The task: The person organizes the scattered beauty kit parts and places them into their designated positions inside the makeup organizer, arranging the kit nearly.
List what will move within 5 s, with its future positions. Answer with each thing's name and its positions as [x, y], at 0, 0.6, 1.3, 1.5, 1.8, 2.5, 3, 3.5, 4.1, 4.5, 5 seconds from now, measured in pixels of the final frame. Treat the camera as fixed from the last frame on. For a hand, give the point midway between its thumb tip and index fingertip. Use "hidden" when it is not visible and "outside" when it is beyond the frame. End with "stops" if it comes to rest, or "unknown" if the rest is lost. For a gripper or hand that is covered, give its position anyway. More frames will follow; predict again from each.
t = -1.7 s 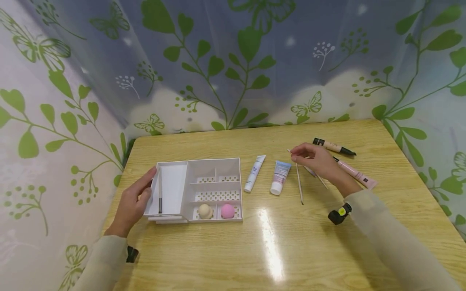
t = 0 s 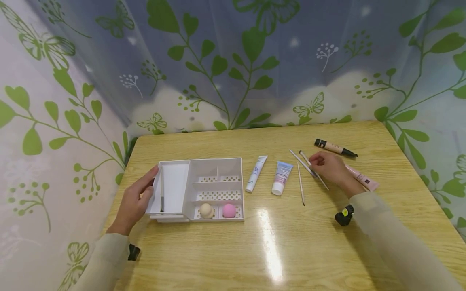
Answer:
white makeup brush with dark bristles: [315, 171] [312, 165] [308, 163] [305, 161] [301, 161] [291, 159] [281, 155] [270, 154] [255, 155] [246, 155] [231, 157]
right hand: [305, 162] [305, 161] [301, 157] [297, 156] [293, 155] [284, 154] [275, 149] [265, 148] [251, 148] [241, 148] [228, 151]

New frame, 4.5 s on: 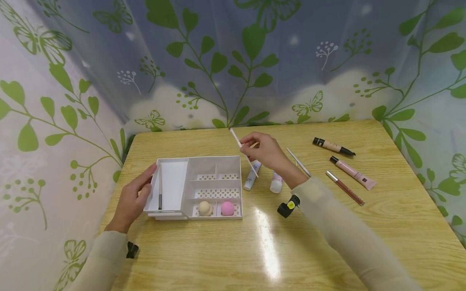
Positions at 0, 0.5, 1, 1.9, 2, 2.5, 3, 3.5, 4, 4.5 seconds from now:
white makeup brush with dark bristles: [245, 153] [230, 155] [218, 158] [197, 164] [194, 165] [188, 168] [177, 171] [170, 174] [167, 182] [166, 185]
right hand: [240, 146] [226, 149] [216, 152] [195, 157] [193, 158] [187, 162] [178, 163] [171, 165] stops

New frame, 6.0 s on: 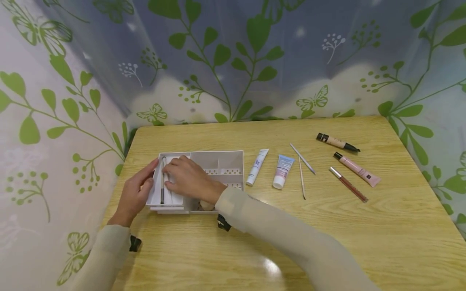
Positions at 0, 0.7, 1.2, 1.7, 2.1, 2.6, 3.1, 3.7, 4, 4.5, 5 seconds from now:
right hand: [168, 175] [169, 171] [171, 164] [190, 151] [204, 144] [227, 137] [256, 134] [274, 136] [282, 137] [294, 143] [298, 150]

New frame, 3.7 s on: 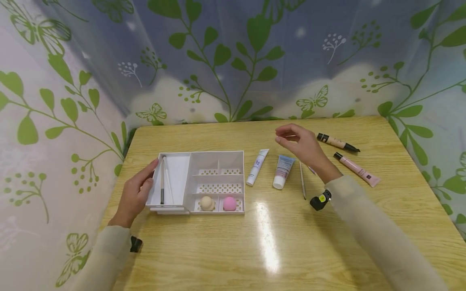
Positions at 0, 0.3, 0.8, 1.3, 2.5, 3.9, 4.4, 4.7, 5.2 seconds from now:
white applicator with lavender tip: [309, 167] [309, 167] [309, 167] [309, 167] [302, 155] [284, 146] [267, 146] [260, 147] [243, 146]
right hand: [274, 136] [282, 137] [294, 143] [298, 150] [300, 153] [281, 145] [265, 146] [259, 146] [243, 147]

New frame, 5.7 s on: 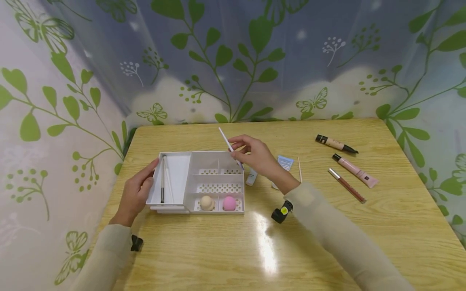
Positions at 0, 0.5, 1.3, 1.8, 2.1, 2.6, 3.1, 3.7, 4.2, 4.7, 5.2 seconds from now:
white applicator with lavender tip: [231, 148] [212, 150] [188, 164] [181, 167] [180, 167] [171, 174] [171, 175] [174, 180] [181, 176] stops
right hand: [230, 148] [212, 150] [188, 160] [182, 162] [181, 162] [181, 163] [171, 168] [172, 174] [181, 165] [207, 153] [232, 146]

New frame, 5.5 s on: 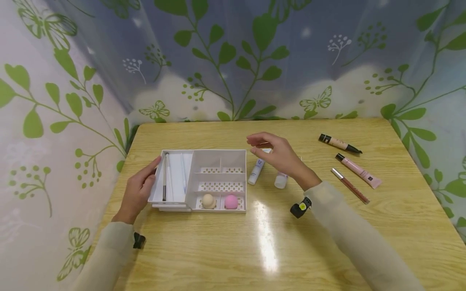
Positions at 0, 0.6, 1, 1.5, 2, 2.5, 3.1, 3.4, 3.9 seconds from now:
thin white detail brush: [304, 177] [304, 177] [304, 177] [304, 177] [304, 177] [303, 178] [311, 173] [309, 173] [310, 162]
right hand: [249, 144] [268, 145] [278, 148] [289, 154] [297, 162] [298, 172] [307, 171] [308, 171] [305, 160]

